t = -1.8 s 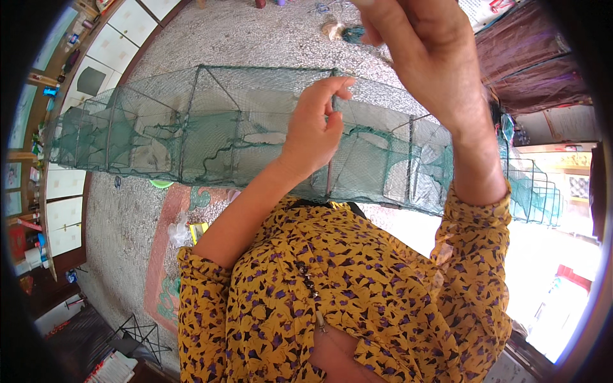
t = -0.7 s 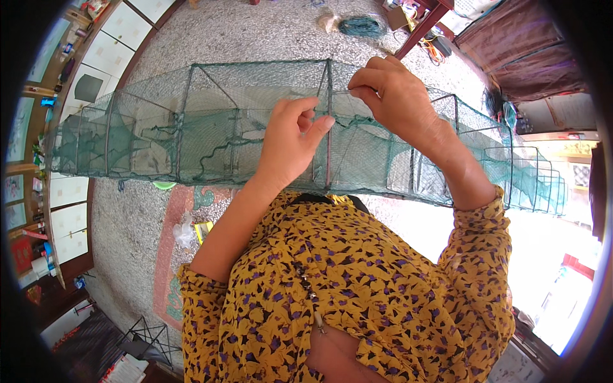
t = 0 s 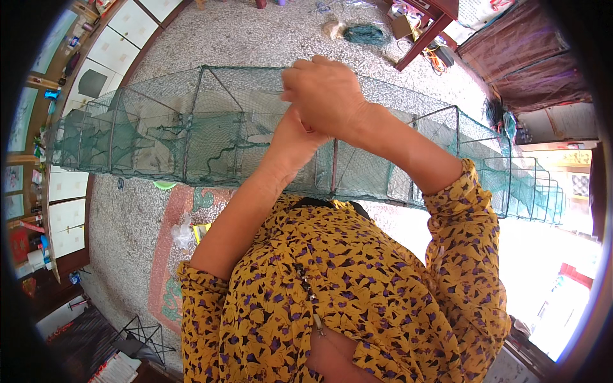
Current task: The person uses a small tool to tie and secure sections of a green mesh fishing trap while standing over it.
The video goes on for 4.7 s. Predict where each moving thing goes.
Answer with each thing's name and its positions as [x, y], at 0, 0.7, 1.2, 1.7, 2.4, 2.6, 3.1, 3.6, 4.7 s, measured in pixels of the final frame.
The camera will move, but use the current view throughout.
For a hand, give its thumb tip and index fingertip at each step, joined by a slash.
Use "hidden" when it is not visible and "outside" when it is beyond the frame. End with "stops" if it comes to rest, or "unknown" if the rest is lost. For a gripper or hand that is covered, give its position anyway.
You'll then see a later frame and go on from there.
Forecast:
netting needle wound with dark green twine: [285, 92] [353, 75] [426, 66] [356, 101] [432, 97] [468, 99] [574, 124] [530, 95] [332, 113]
left hand: [342, 126]/[328, 104] [340, 129]/[342, 85] [329, 127]/[326, 119] [340, 138]/[325, 112] [342, 139]/[325, 115] [348, 137]/[327, 106] [344, 140]/[338, 96] [343, 140]/[337, 119] [337, 142]/[321, 125]

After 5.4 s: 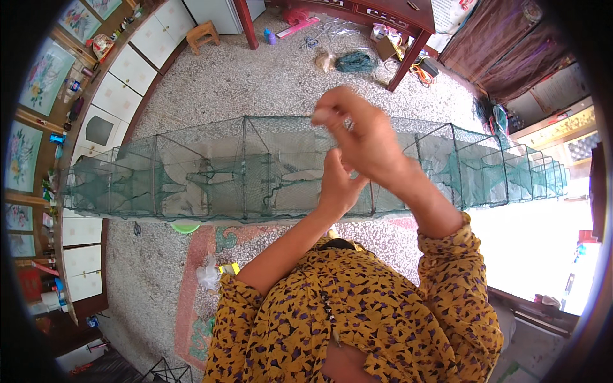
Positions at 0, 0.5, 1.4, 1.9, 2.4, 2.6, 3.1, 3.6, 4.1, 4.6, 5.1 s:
netting needle wound with dark green twine: [347, 123] [476, 111] [372, 150] [329, 143] [454, 128] [475, 115] [449, 160] [432, 154] [437, 146] stops
left hand: [372, 169]/[353, 142] [372, 157]/[374, 146] [356, 170]/[359, 169] [357, 172]/[354, 172] [373, 183]/[376, 147] [369, 168]/[371, 157] [363, 168]/[368, 165] [344, 165]/[344, 160] [342, 162]/[342, 157] [345, 165]/[349, 160] [353, 165]/[356, 165]
right hand: [321, 116]/[324, 111] [557, 108]/[540, 79] [377, 147]/[377, 139] [337, 146]/[343, 138] [523, 99]/[504, 91] [517, 112]/[513, 100] [439, 151]/[440, 149] [434, 147]/[434, 151] [441, 148]/[440, 145] [447, 145]/[447, 139] [443, 140]/[444, 134]

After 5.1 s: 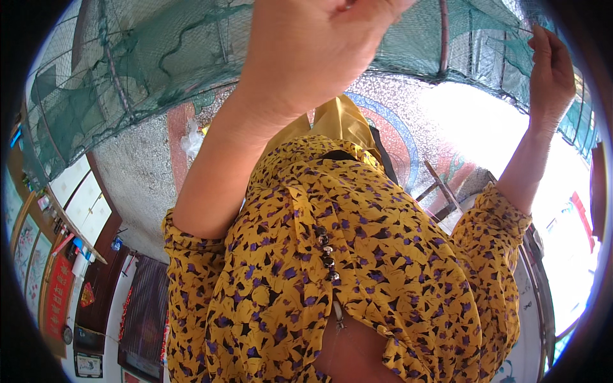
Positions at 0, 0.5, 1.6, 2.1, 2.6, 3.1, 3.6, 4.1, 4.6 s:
netting needle wound with dark green twine: [530, 32] hidden outside outside hidden hidden outside outside outside
left hand: outside outside [378, 21]/[382, 18] [366, 9]/[364, 3] [380, 4]/outside [410, 4]/outside [375, 18]/[382, 16] [362, 5]/[369, 5] [356, 11]/[353, 1]

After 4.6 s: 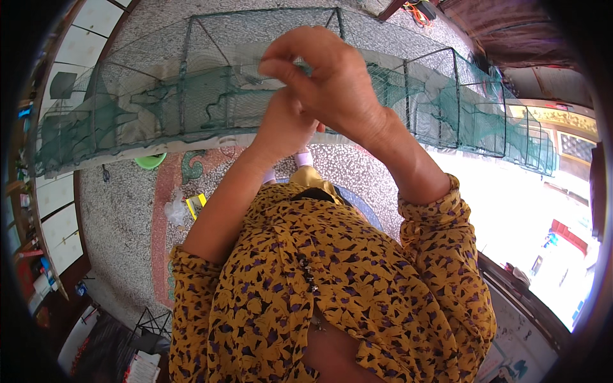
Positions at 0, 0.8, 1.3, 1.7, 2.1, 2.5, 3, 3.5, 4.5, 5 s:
netting needle wound with dark green twine: [301, 65] [383, 64] [364, 84] [374, 82] [342, 85] [371, 77] [460, 64] [380, 79] [317, 99] [468, 31]
left hand: [325, 105]/[324, 97] [335, 102]/[343, 101] [330, 114]/[335, 115] [330, 113]/[336, 114] [331, 115]/[333, 118] [330, 112]/[326, 88] [348, 111]/[341, 70] [324, 104]/[330, 107] [329, 129]/[334, 128] [343, 108]/[342, 76]
right hand: [274, 66]/[278, 62] [396, 68]/[396, 62] [371, 86]/[371, 81] [358, 76]/[360, 67] [331, 90]/[333, 79] [327, 55]/[329, 50] [447, 83]/[432, 80] [437, 78]/[433, 71] [331, 101]/[335, 92] unknown

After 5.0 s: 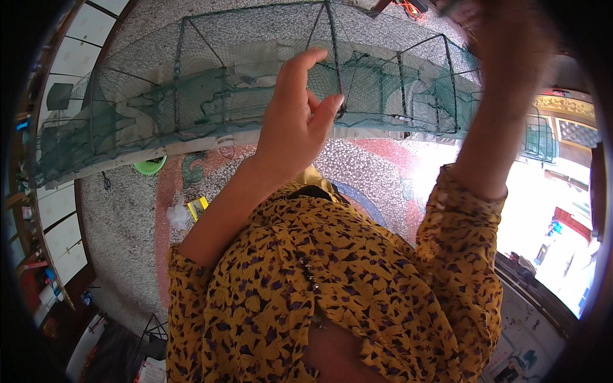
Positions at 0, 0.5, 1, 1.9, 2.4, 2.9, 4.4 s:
netting needle wound with dark green twine: [450, 9] [407, 52] [376, 86] [288, 92] hidden hidden hidden
left hand: [331, 101]/[328, 69] [327, 111]/[339, 110] [314, 126]/[323, 126] [314, 128]/[318, 123] [334, 106]/[328, 72] [343, 114]/[355, 107] [307, 135]/[315, 127]

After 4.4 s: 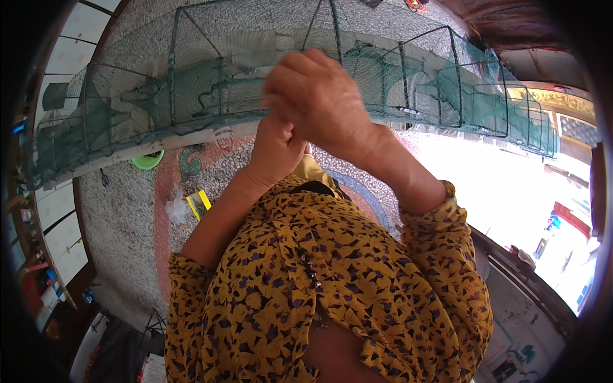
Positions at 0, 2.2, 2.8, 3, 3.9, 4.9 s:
netting needle wound with dark green twine: hidden [365, 98] [422, 144] [447, 168] [411, 130] [360, 114]
left hand: [309, 128]/[317, 120] [323, 121]/[329, 117] [325, 118]/[327, 101] [338, 114]/[337, 86] [327, 128]/[336, 121] [330, 107]/[336, 105]
right hand: [282, 94]/[286, 87] [338, 100]/[344, 90] [323, 90]/[325, 74] [550, 134]/[525, 75] [401, 135]/[400, 120] [368, 128]/[375, 122]

